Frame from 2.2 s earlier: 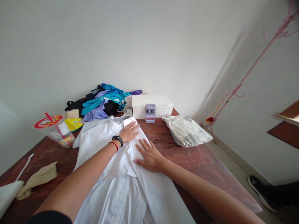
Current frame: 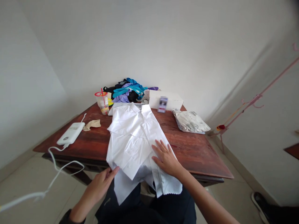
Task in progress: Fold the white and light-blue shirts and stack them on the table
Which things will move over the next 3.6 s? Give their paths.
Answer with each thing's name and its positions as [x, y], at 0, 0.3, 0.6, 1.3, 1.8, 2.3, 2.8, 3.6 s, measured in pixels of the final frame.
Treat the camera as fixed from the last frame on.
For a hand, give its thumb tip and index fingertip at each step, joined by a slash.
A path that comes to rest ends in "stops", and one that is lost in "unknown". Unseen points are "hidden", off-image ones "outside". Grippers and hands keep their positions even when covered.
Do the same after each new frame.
white collared shirt: [137, 146] [138, 148] [138, 147] [137, 147] [137, 145] [137, 141] [136, 137] [135, 136]
right hand: [153, 158]/[151, 147] [135, 177]/[131, 162] [133, 182]/[129, 163] [134, 185]/[129, 163] [133, 185]/[129, 163] [133, 181]/[128, 161] [114, 140]/[115, 138] [109, 143]/[107, 136]

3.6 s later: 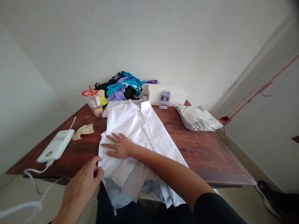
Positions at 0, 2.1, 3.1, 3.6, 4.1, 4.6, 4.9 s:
white collared shirt: [135, 142] [139, 159] [145, 158] [152, 161] [156, 156] [143, 150] [143, 151]
left hand: [99, 166]/[100, 161] outside/[125, 215] [105, 131]/[114, 128] [126, 117]/[124, 119] [130, 113]/[133, 115] [107, 125]/[110, 123] [104, 140]/[103, 136]
right hand: [105, 154]/[101, 145] outside outside outside outside [133, 218]/[129, 188] [132, 219]/[128, 193]

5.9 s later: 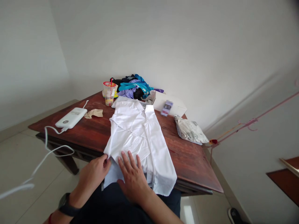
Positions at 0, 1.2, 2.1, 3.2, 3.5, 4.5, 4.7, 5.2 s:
white collared shirt: [140, 143] [148, 145] [145, 145] [141, 145] [147, 147] [144, 141] [145, 139] [147, 136]
left hand: [108, 160]/[107, 164] [146, 155]/[144, 160] [145, 170]/[150, 162] [143, 170]/[149, 160] [145, 175]/[151, 162] [138, 99]/[137, 99] [138, 98]/[138, 99] [142, 112]/[146, 113]
right hand: [119, 180]/[117, 157] [137, 185]/[136, 176] [142, 188]/[143, 197] [123, 116]/[124, 115] [141, 110]/[141, 112] [137, 135]/[142, 123] [133, 143]/[135, 132] [138, 150]/[137, 138]

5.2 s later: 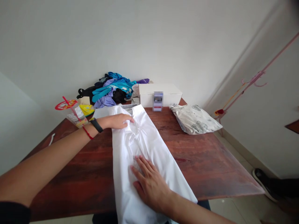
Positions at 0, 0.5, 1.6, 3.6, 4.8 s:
white collared shirt: [144, 156] [145, 159] [146, 167] [147, 179] [142, 159]
left hand: [127, 123]/[134, 122] [132, 130]/[128, 131] [133, 134]/[135, 130] [153, 170]/[146, 147] [153, 151]/[150, 136]
right hand: [136, 184]/[130, 168] [137, 191]/[129, 179] outside outside [117, 169]/[109, 160]

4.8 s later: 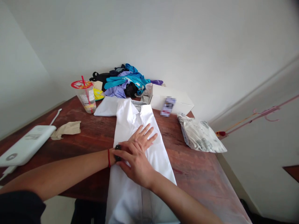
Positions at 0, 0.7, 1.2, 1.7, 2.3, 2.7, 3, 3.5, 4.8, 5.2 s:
white collared shirt: [141, 159] [139, 160] [138, 161] [141, 166] [142, 176] [142, 178] [144, 187] outside outside outside

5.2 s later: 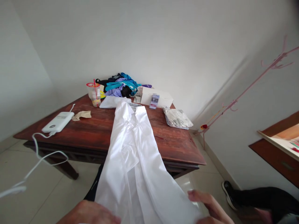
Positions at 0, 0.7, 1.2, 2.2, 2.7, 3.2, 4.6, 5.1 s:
white collared shirt: [135, 156] [129, 151] [132, 135] [131, 139] [133, 139] [135, 139] [144, 137] [142, 134]

